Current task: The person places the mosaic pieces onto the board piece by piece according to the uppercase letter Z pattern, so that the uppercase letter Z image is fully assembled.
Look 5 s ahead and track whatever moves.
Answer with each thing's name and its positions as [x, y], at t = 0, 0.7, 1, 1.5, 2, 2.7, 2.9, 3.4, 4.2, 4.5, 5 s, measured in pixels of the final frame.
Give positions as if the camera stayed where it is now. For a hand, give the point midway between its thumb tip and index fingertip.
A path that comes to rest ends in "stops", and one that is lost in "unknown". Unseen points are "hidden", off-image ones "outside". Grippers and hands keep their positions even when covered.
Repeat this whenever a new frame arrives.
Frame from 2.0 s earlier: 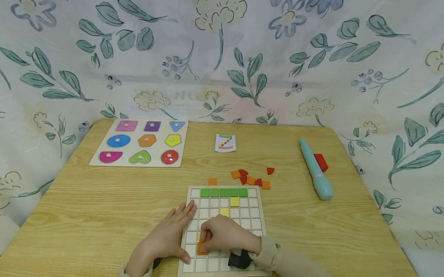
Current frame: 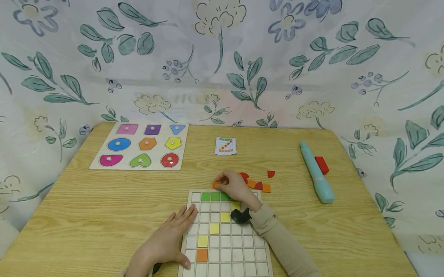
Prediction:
orange square tile: [216, 185] [219, 195] [216, 231] [213, 254] stops
orange square tile: [236, 177] [236, 177] [236, 177] [236, 177] [236, 177] [239, 181] [242, 182] [242, 185] [228, 243] [225, 254] [225, 254]
right hand: [211, 184] [214, 193] [211, 227] [208, 252] [212, 209] [233, 178] [235, 179] [237, 183] [223, 237] [221, 249] [219, 250]

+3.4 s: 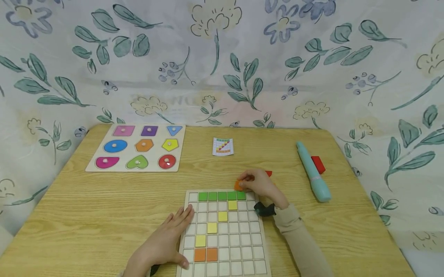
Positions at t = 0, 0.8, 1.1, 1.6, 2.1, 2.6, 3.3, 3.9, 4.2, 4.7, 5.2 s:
orange square tile: [239, 185] [226, 244] [223, 254] stops
orange square tile: [251, 184] [251, 184] [251, 184] [251, 184] [251, 184] [251, 184] [245, 187] [239, 207] [233, 229] [233, 252] [235, 251]
right hand: [234, 183] [221, 237] [219, 249] [217, 250] [237, 192] [258, 179] [247, 183] [240, 198] [231, 219] [225, 243] [240, 218]

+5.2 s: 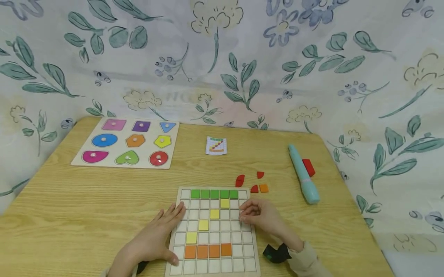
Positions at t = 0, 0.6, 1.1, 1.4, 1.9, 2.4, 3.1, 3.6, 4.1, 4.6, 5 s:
orange square tile: [264, 188] [264, 188] [263, 188] [268, 190] [246, 227] [239, 252] stops
red quarter-circle tile: [260, 175] [260, 175] [260, 175] [260, 175] [260, 175] [260, 175] [261, 174] [263, 177] [260, 188] [261, 188] [258, 185]
right hand: [232, 217] [246, 197] [261, 186] [261, 190] [241, 224] [232, 247] [254, 172] [253, 175] [252, 178] [255, 190] [254, 187]

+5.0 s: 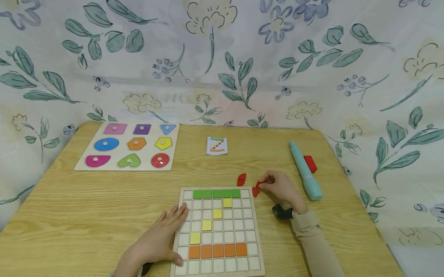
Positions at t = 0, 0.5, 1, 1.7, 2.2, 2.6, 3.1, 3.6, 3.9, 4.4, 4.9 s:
red quarter-circle tile: [259, 184] [239, 201] stops
red quarter-circle tile: [255, 192] hidden hidden [255, 190] [246, 186] [230, 206] [225, 210] stops
red quarter-circle tile: [242, 176] [242, 176] [242, 176] [242, 176] [242, 176] [242, 176] [242, 176] [243, 177] [242, 178] [246, 180] [225, 211]
right hand: [255, 185] [235, 199] [236, 192] [251, 193] [242, 187] [226, 203] [222, 207] [236, 178] [236, 179] [241, 177] [222, 208]

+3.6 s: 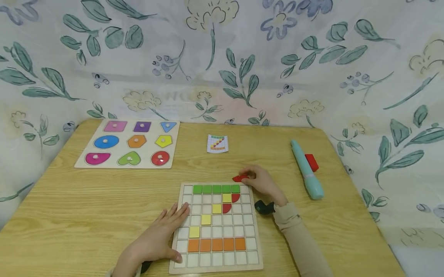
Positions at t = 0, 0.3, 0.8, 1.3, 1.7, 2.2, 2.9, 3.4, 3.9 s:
red quarter-circle tile: [243, 175] [243, 177] [247, 179] [225, 210] [215, 221] stops
red quarter-circle tile: [237, 178] [237, 178] [237, 178] [237, 178] [237, 178] [237, 178] [237, 179] [243, 170] [215, 209]
right hand: [236, 177] [236, 178] [242, 176] [223, 206] [212, 220] [224, 187] [233, 175] [237, 171] [208, 205]

